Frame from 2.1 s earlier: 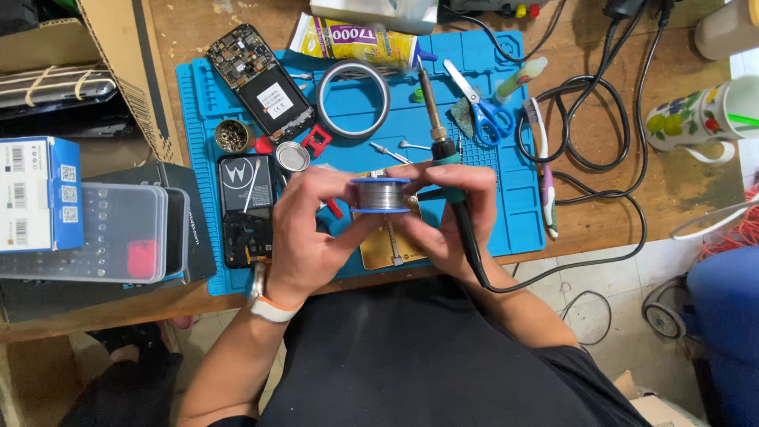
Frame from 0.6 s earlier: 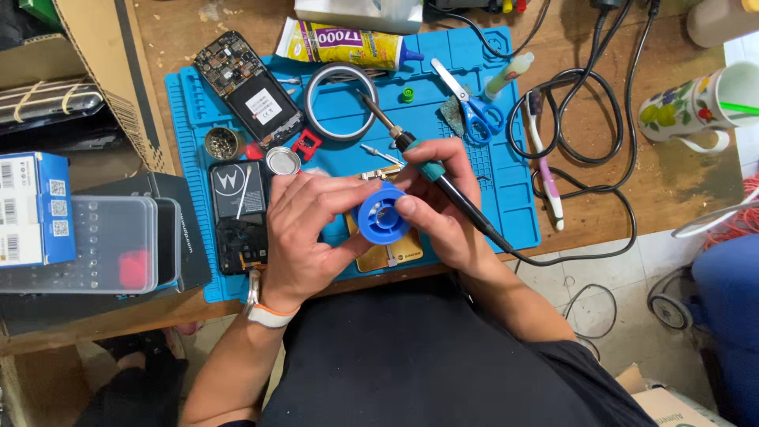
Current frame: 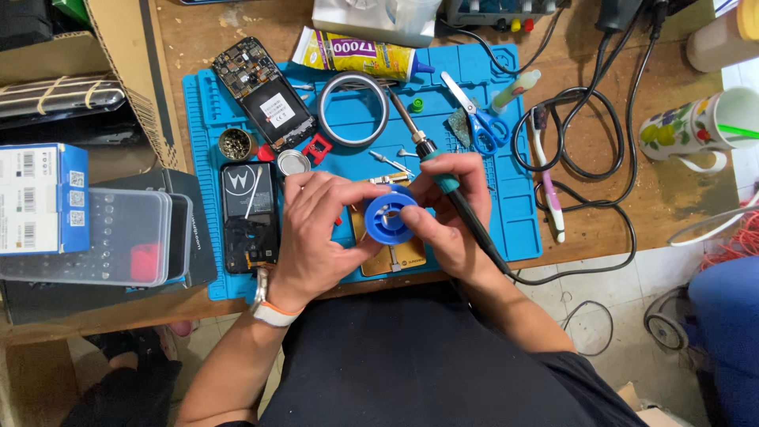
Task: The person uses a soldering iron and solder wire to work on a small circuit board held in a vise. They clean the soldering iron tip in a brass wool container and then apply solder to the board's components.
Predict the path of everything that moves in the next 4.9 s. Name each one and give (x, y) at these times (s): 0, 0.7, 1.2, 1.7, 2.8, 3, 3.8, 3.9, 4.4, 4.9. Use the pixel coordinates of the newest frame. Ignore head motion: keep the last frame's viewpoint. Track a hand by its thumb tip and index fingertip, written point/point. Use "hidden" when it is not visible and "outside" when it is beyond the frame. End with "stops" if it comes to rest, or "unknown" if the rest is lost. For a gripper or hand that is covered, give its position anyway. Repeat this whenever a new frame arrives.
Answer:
blue solder wire spool: (390, 217) (393, 227) (380, 204) (380, 205) (380, 221) (382, 220) (355, 212) (357, 205) (391, 230) (390, 221)
soldering iron with teal grip: (441, 174) (440, 177) (443, 182) (448, 188) (437, 201) (439, 198) (437, 198) (437, 196) (436, 204) (432, 195)
left hand: (400, 228)/(386, 184) (374, 226)/(378, 203) (352, 211)/(363, 198) (361, 242)/(348, 180) (359, 225)/(346, 202) (373, 252)/(348, 222) (369, 259)/(345, 187) (375, 242)/(350, 177) (369, 225)/(384, 238) (395, 241)/(381, 190)
right hand: (406, 209)/(429, 165) (407, 213)/(431, 172) (385, 222)/(423, 188) (381, 225)/(428, 206) (379, 235)/(423, 214) (378, 236)/(424, 213) (371, 252)/(430, 217) (374, 242)/(428, 213) (378, 245)/(428, 223) (377, 231)/(422, 208)

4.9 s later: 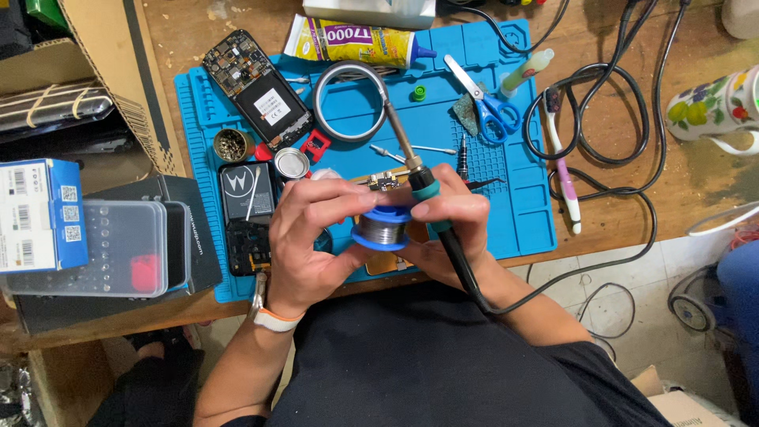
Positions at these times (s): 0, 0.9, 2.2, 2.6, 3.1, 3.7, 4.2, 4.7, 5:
blue solder wire spool: (383, 227) (361, 208) (355, 221) (345, 237) (324, 213) (315, 234) (308, 244) (315, 212) (320, 212)
soldering iron with teal grip: (428, 196) (452, 218) (454, 200) (470, 178) (456, 188) (442, 189) (448, 180) (472, 195) (459, 201)
left hand: (389, 248)/(372, 194) (338, 205)/(338, 193) (359, 249)/(335, 200) (367, 258)/(357, 218) (345, 229)/(316, 199) (364, 229)/(323, 204) (354, 231)/(313, 210) (344, 191)/(315, 178) (340, 188)/(327, 180)
right hand: (372, 235)/(416, 212) (384, 236)/(437, 239) (398, 215)/(426, 215) (409, 209)/(456, 197) (396, 222)/(441, 206) (387, 224)/(424, 206) (401, 210)/(438, 194) (472, 214)/(489, 189) (468, 208)/(476, 199)

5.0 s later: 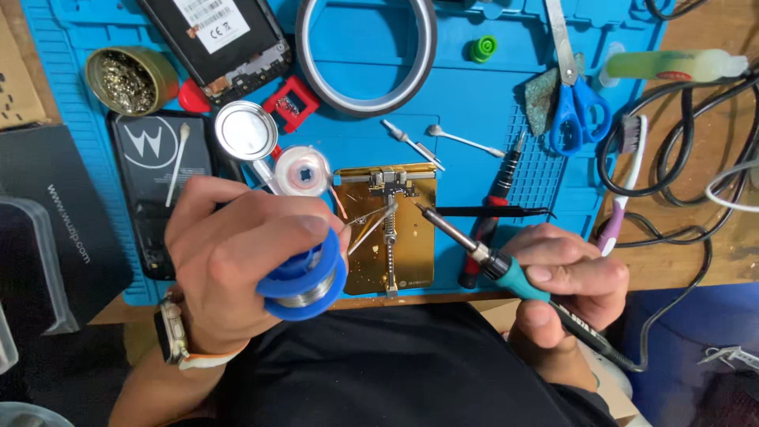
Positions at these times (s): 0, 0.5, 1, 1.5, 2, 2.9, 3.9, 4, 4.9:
blue solder wire spool: (302, 275) (307, 284) (310, 282) (311, 283) (290, 263) (303, 253) stops
soldering iron with teal grip: (517, 278) (514, 290) (512, 291) (510, 291) (524, 272) (501, 275) stops
left hand: (339, 222)/(322, 221) (338, 232)/(325, 237) (341, 229)/(328, 236) (343, 230)/(333, 240) (340, 219)/(316, 243) (341, 202)/(309, 201) (336, 196)/(309, 203) (338, 196)/(306, 202) (344, 200)/(311, 201)
right hand: (532, 301)/(542, 281) (526, 312)/(537, 288) (528, 315)/(538, 289) (521, 315)/(540, 291) (509, 299)/(540, 274) (486, 289)/(505, 273) (483, 291)/(500, 274) (482, 292)/(499, 274) (488, 291)/(506, 274)

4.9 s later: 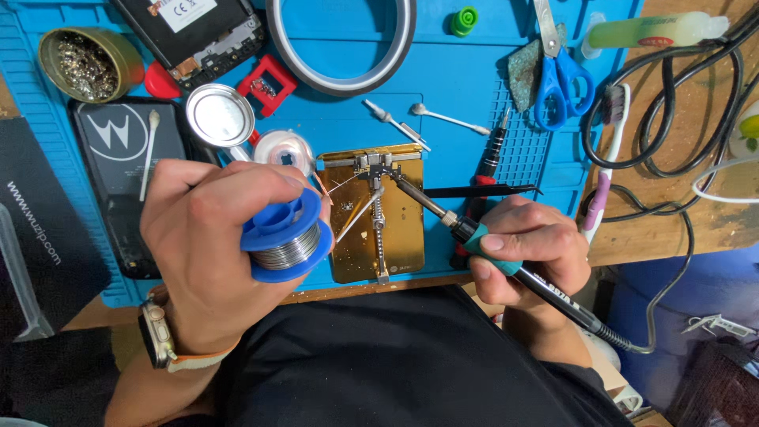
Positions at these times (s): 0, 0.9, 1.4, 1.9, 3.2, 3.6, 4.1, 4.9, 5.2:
blue solder wire spool: (286, 236) (292, 235) (303, 252) (284, 291) (272, 304) (274, 299) (275, 299) (247, 275) (253, 273)
soldering iron with teal grip: (490, 247) (533, 253) (544, 264) (541, 267) (523, 302) (521, 301) (518, 302) (513, 268) (499, 262)
left hand: (323, 181)/(286, 181) (326, 181)/(290, 180) (345, 235)/(308, 222) (339, 268)/(293, 266) (341, 271)/(274, 278) (344, 264)/(271, 269) (342, 269)/(273, 271) (321, 235)/(256, 252) (325, 237)/(265, 257)
right hand: (476, 265)/(493, 247) (525, 265)/(552, 255) (545, 294)/(565, 256) (552, 302)/(556, 267) (532, 322)/(545, 299) (528, 321)/(545, 297) (531, 323)/(543, 297) (510, 284)/(530, 269) (494, 277)/(511, 264)

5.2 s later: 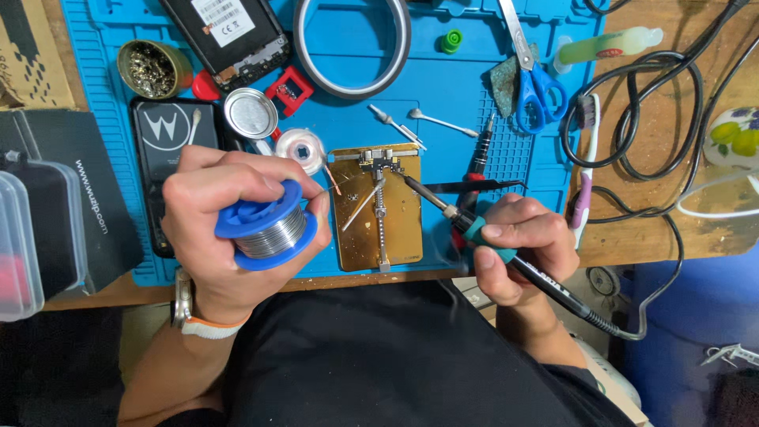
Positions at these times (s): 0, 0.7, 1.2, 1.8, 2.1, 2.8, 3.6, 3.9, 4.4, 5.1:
blue solder wire spool: (268, 225) (268, 228) (267, 229) (267, 230) (265, 231) (282, 210) (279, 154) (387, 136) (459, 123) (447, 113)
soldering iron with teal grip: (485, 235) (479, 232) (481, 234) (477, 234) (480, 235) (544, 235) (563, 244) (586, 254) (590, 264) (562, 251)
left hand: (330, 202)/(279, 210) (331, 204)/(280, 205) (332, 205)/(282, 202) (333, 205)/(284, 202) (335, 202)/(282, 205) (334, 185)/(283, 176) (309, 210)/(267, 129) (418, 181)/(449, 109) (457, 160)/(515, 97) (224, 214)/(220, 185)
right hand: (481, 248)/(496, 236) (472, 244)/(486, 232) (478, 247)/(491, 235) (471, 246)/(485, 234) (478, 249)/(491, 238) (555, 266)/(571, 228) (572, 282)/(578, 241) (596, 285)/(600, 251) (599, 299)/(604, 254) (571, 291)/(566, 246)

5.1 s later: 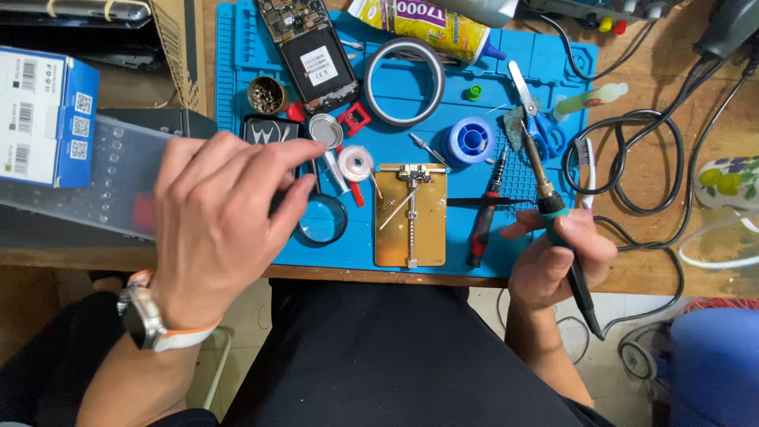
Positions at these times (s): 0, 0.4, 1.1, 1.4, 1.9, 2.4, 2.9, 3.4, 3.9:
soldering iron with teal grip: (556, 224) (552, 222) (551, 223) (556, 230) (497, 239) (479, 231) (477, 230) stops
small white desoldering wick spool: (356, 163) (363, 180) (393, 193) (389, 201) (390, 210) (396, 215) stops
left hand: (317, 167)/(322, 144) (353, 177)/(365, 164) (409, 175)/(399, 174) (403, 180)/(397, 177) (405, 181)/(400, 181) (411, 184)/(409, 187) stops
right hand: (564, 253)/(561, 224) (556, 250)/(555, 224) (562, 271)/(532, 232) (547, 248)/(579, 232) (496, 254)/(513, 234) (479, 243)/(493, 230) (475, 245)/(489, 230) (473, 239)/(487, 227) (472, 238)/(486, 226)

